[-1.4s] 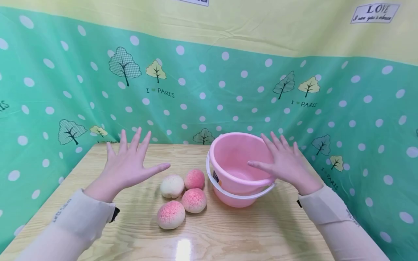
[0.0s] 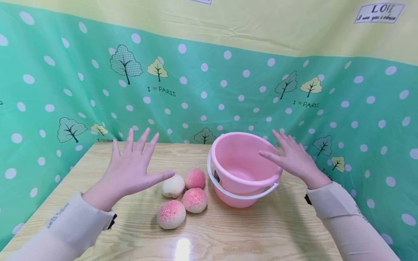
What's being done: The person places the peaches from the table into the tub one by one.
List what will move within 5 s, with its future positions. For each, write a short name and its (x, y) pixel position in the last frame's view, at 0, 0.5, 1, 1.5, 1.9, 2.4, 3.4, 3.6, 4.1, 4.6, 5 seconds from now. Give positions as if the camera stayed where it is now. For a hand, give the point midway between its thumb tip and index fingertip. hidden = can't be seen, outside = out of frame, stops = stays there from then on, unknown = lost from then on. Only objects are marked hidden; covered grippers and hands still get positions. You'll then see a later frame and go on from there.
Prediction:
left hand: (161, 152) (164, 160) (167, 166) (170, 172) (171, 178) (175, 187) (181, 202) (181, 203) (182, 206) stops
right hand: (266, 140) (269, 142) (270, 147) (270, 149) (270, 153) stops

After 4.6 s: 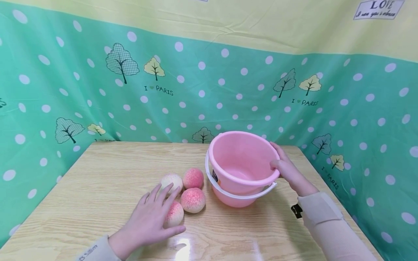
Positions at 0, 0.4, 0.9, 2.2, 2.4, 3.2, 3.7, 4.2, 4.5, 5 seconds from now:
pink and cream peach: (170, 215) (170, 215) (170, 215) (170, 215) (170, 215) (171, 215) (169, 213) (169, 211) (169, 210) (171, 204)
left hand: (179, 209) (179, 209) (180, 211) (178, 213) (178, 213) (177, 214) (175, 216) (173, 213) (172, 212) (174, 206)

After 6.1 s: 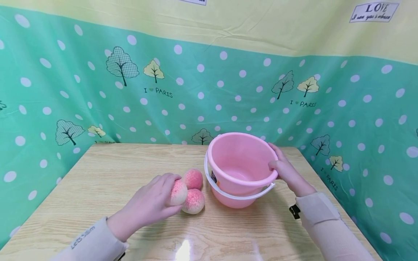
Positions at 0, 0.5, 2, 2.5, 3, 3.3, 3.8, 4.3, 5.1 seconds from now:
pink and cream peach: (175, 192) (180, 186) (196, 168) (202, 162) (207, 156) (211, 153) (218, 149) (224, 145) (235, 144)
left hand: (177, 193) (181, 187) (199, 167) (204, 162) (210, 157) (212, 154) (221, 150) (227, 147) (239, 146)

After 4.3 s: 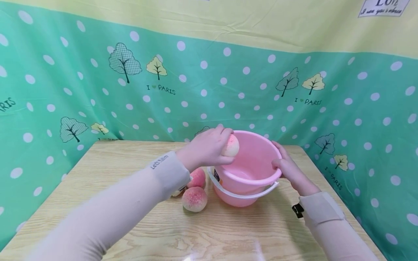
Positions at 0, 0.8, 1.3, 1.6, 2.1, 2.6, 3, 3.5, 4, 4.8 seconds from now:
pink and cream peach: (228, 146) (240, 145) (243, 145) (245, 147) (246, 148) (226, 172) stops
left hand: (230, 146) (242, 144) (246, 144) (248, 146) (249, 149) (250, 149) (251, 148) (250, 148) (245, 145) (235, 145)

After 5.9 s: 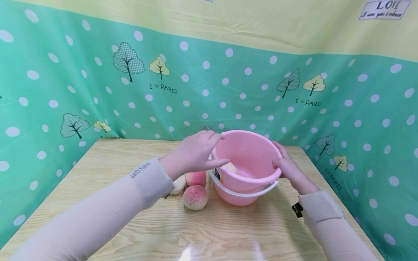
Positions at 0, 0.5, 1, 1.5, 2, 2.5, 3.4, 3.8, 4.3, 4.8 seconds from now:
left hand: (223, 151) (216, 155) (212, 160) (208, 167) (207, 173) (207, 178) (205, 188) (204, 191) stops

